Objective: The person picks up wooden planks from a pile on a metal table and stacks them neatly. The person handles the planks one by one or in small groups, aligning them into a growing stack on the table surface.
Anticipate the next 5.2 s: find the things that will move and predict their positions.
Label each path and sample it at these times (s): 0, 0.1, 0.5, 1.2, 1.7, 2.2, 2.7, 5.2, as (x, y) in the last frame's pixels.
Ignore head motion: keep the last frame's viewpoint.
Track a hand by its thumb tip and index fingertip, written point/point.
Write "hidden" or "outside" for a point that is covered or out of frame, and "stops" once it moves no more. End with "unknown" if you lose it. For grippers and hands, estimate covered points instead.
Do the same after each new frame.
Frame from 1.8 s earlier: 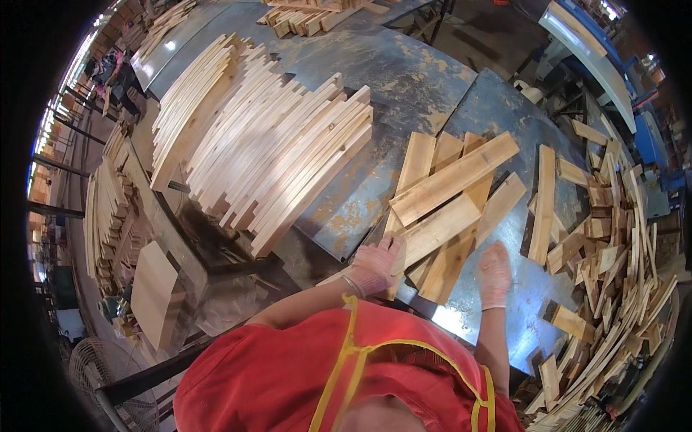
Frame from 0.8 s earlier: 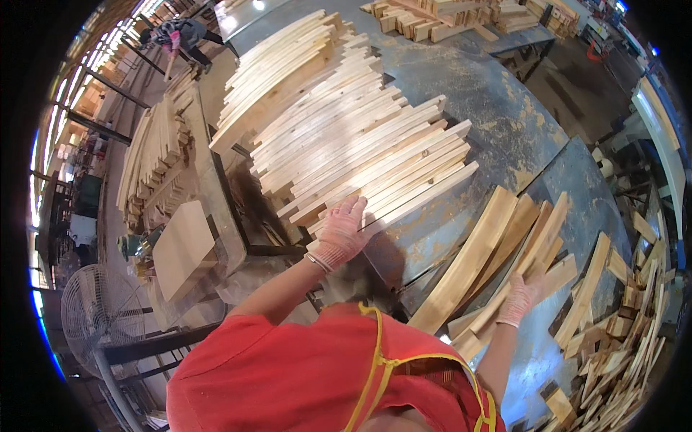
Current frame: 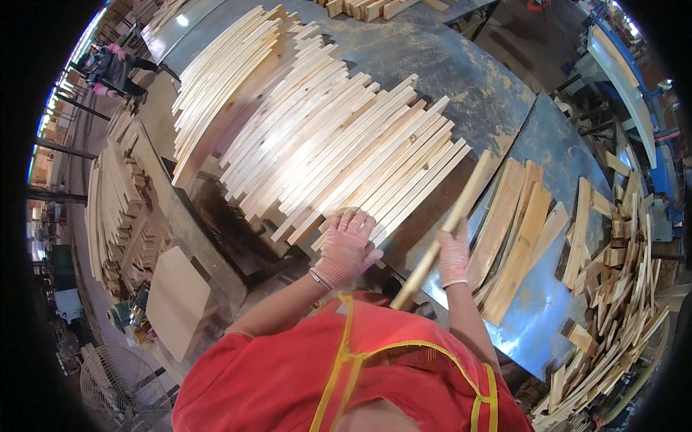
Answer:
long wooden plank: (449, 227) (418, 205) (420, 189) (406, 194) (418, 207) (418, 207) (418, 207) hidden
tan wooden plank: (495, 219) (495, 219) (495, 219) (495, 219) (495, 219) (459, 239) (431, 207) hidden
golden wooden plank: (521, 251) (521, 251) (521, 251) (521, 251) (521, 251) (502, 218) (455, 222) (410, 195)
wide knotty wooden plank: hidden hidden (398, 173) (377, 174) (315, 151) (308, 148) stops
left hand: (376, 255)/(370, 220) (379, 255)/(373, 221) (377, 233)/(368, 213) (387, 202)/(376, 192) (318, 140)/(313, 120) (447, 257)/(445, 252) (397, 235)/(392, 205) (366, 224)/(372, 190)
right hand: (435, 233)/(455, 216) (412, 232)/(421, 217) (448, 131)/(450, 121) (445, 129)/(442, 120) (413, 242)/(432, 222) (480, 256)/(494, 239) (432, 238)/(449, 215) (459, 228)/(466, 219)

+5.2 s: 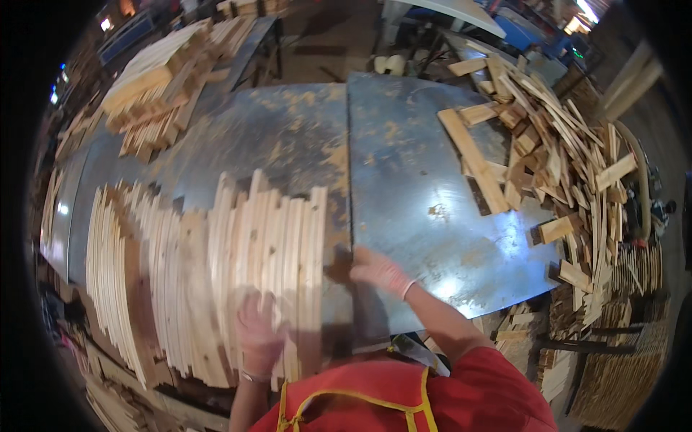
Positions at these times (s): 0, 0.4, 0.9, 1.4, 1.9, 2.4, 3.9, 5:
golden wooden plank: (472, 160) (469, 154) (444, 189) (411, 236) (327, 279) (326, 271) hidden hidden
long tan wooden plank: (515, 173) (515, 173) (517, 164) (446, 226) (333, 257) (320, 269) (320, 269) hidden
long pale wooden plank: hidden (504, 179) (504, 179) (504, 179) (504, 179) (504, 179) (454, 239) (331, 260)
light wooden plank: hidden hidden hidden hidden hidden hidden (469, 246) (406, 241)
long wooden plank: hidden hidden hidden hidden hidden hidden (503, 254) (470, 285)
left hand: (279, 325)/(261, 297) (370, 322)/(365, 292) (427, 250)/(410, 223) (407, 309)/(399, 286) (367, 355)/(345, 333) (417, 294)/(414, 263) (437, 305)/(436, 301) (362, 340)/(347, 319)
right hand: (356, 267)/(362, 249) (477, 213)/(490, 192) (500, 189)/(519, 186) (430, 285)/(427, 275) (324, 315)/(337, 290) (541, 208)/(534, 211) (447, 312)/(445, 310) (477, 220)/(479, 211)

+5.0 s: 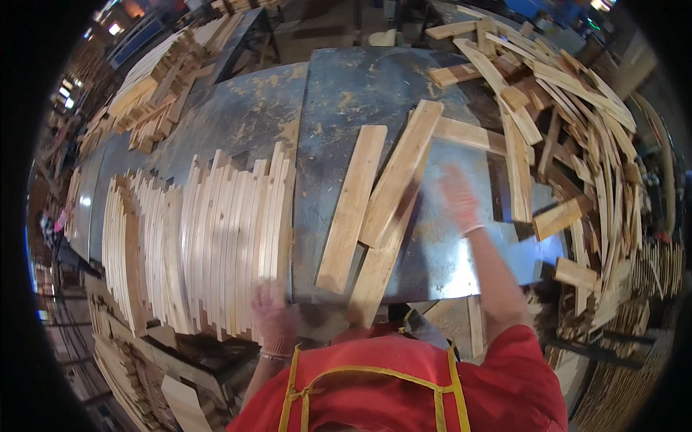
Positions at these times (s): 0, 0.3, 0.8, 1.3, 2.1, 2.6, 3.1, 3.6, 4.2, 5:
light wooden plank: (353, 207) (355, 192) (326, 206) (280, 251) hidden hidden hidden hidden hidden hidden
wide tan wooden plank: (402, 173) (402, 173) (416, 191) (323, 208) (260, 250) (265, 206) (502, 39) (534, 93) stops
long wooden plank: (381, 265) (381, 265) (381, 265) (381, 265) (381, 265) (381, 265) (417, 182) (406, 194) (349, 217) hidden
narrow wooden plank: hidden hidden hidden hidden hidden (510, 100) (512, 103) (512, 104) (352, 222) (307, 243)
left hand: (299, 302)/(282, 278) (365, 277)/(339, 246) (326, 291)/(314, 269) (338, 277)/(330, 252) (248, 305)/(268, 284) (281, 284)/(288, 260) (401, 261)/(381, 231) (387, 252)/(380, 240) (358, 293)/(350, 266) (224, 288)/(221, 289)
right hand: (435, 187)/(442, 178) (524, 182)/(520, 185) (421, 237)/(414, 221) (346, 254)/(347, 239) (355, 196)/(360, 186) (320, 260)/(313, 258) (504, 93)/(498, 89) (507, 160)/(518, 142) (343, 251)/(352, 237) (337, 262)/(331, 249)

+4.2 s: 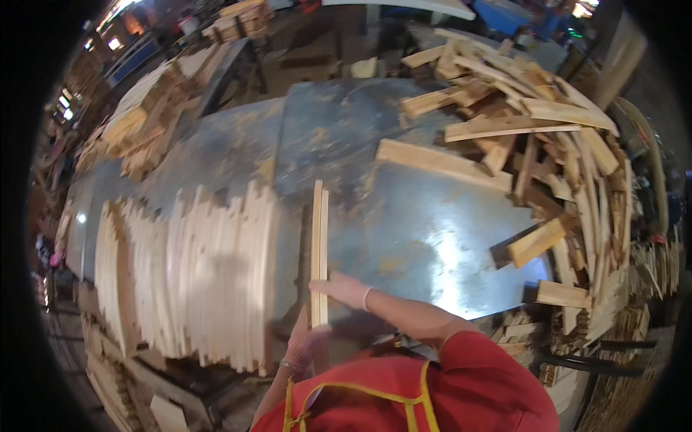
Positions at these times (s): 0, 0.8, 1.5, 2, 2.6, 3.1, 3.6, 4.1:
narrow wooden plank: (324, 257) (283, 276) (300, 271) (287, 273) hidden hidden hidden hidden
pale wooden plank: hidden hidden hidden hidden (560, 205) (560, 207) (525, 224) (346, 236)
knotty wooden plank: hidden hidden hidden hidden (593, 243) (579, 243) (546, 263) (428, 259)
left hand: (329, 325)/(323, 299) (206, 315)/(203, 315) (128, 304)/(123, 297) (146, 266)/(133, 248) (509, 195)/(506, 169) (557, 204)/(547, 205) (462, 232)/(468, 228) (305, 310)/(303, 302)
right hand: (313, 285)/(324, 272) (311, 294)/(307, 282) (280, 297)/(294, 287) (333, 274)/(343, 269) (579, 253)/(573, 256) (585, 240)/(580, 241) (544, 262)/(540, 254) (402, 283)/(398, 278)

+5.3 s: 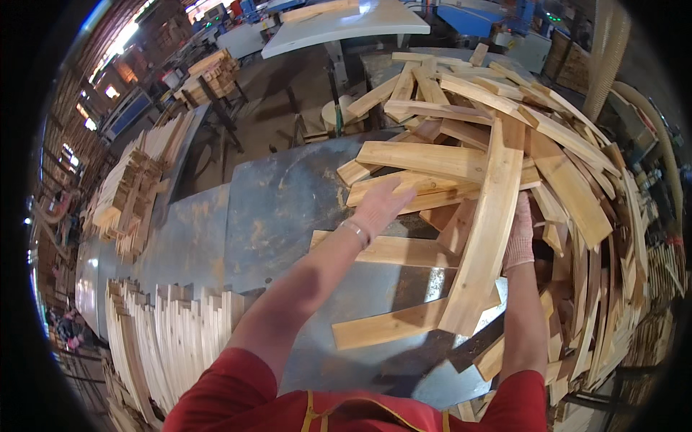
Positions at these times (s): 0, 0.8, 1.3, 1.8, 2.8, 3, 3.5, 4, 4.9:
long pale wooden plank: (487, 221) (346, 346) (329, 379) (267, 400) hidden hidden hidden hidden hidden
golden wooden plank: hidden hidden hidden hidden (261, 358) (248, 373) (206, 354) (148, 362) (144, 372)
tan wooden plank: hidden hidden (325, 287) (325, 287) (288, 363) (294, 362) (246, 358) hidden hidden
knotty wooden plank: hidden hidden hidden hidden (322, 310) (322, 310) (332, 295) (276, 354) (258, 371)
left hand: (417, 197)/(399, 181) (342, 325)/(341, 310) (316, 393)/(314, 374) (278, 429)/(281, 414) (287, 402)/(284, 378) (264, 413)/(262, 390) (226, 394)/(222, 387) (155, 381)/(156, 383) (227, 420)/(235, 415)
right hand: (520, 199)/(504, 192) (378, 373)/(375, 357) (328, 403)/(331, 385) (330, 315)/(333, 295) (291, 374)/(300, 357) (298, 379)/(305, 364) (331, 302)/(348, 274) (286, 372)/(290, 354) (261, 387)/(274, 372)

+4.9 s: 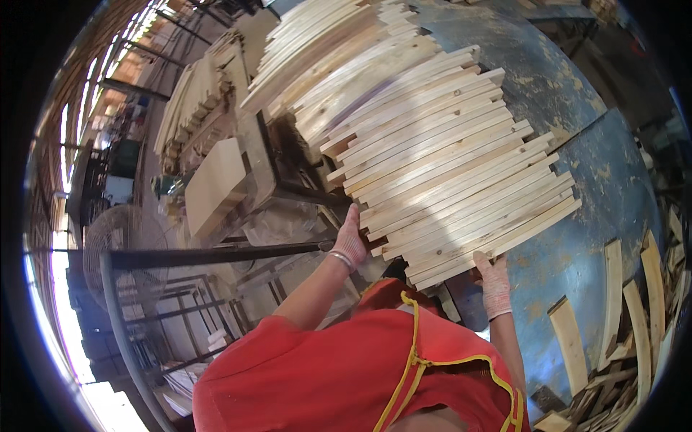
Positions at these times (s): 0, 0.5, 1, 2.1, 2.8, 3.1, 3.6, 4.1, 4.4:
knotty wooden plank: (503, 246) (513, 256) (522, 249) (522, 249) (522, 249) (522, 249) (529, 243) (528, 238) (549, 254)
bundle of pale wooden planks: (476, 221) (476, 221) (476, 221) (476, 221) (476, 221) (476, 221) (493, 220) (487, 211) (495, 224)
left hand: (356, 206)/(367, 210) (350, 178)/(360, 181) (356, 186)/(363, 195) (314, 92)/(322, 87) (315, 87)/(315, 88) (309, 77)/(308, 71) (347, 109)/(351, 86) (490, 182)/(475, 168) (514, 200)/(499, 162)
right hand: (476, 253)/(487, 249) (495, 264)/(507, 252) (481, 219)/(507, 197) (510, 253)/(514, 254) (510, 261)/(520, 263) (509, 262)/(516, 266) (495, 256)/(503, 264) (516, 232)/(526, 234) (535, 240)/(527, 237)

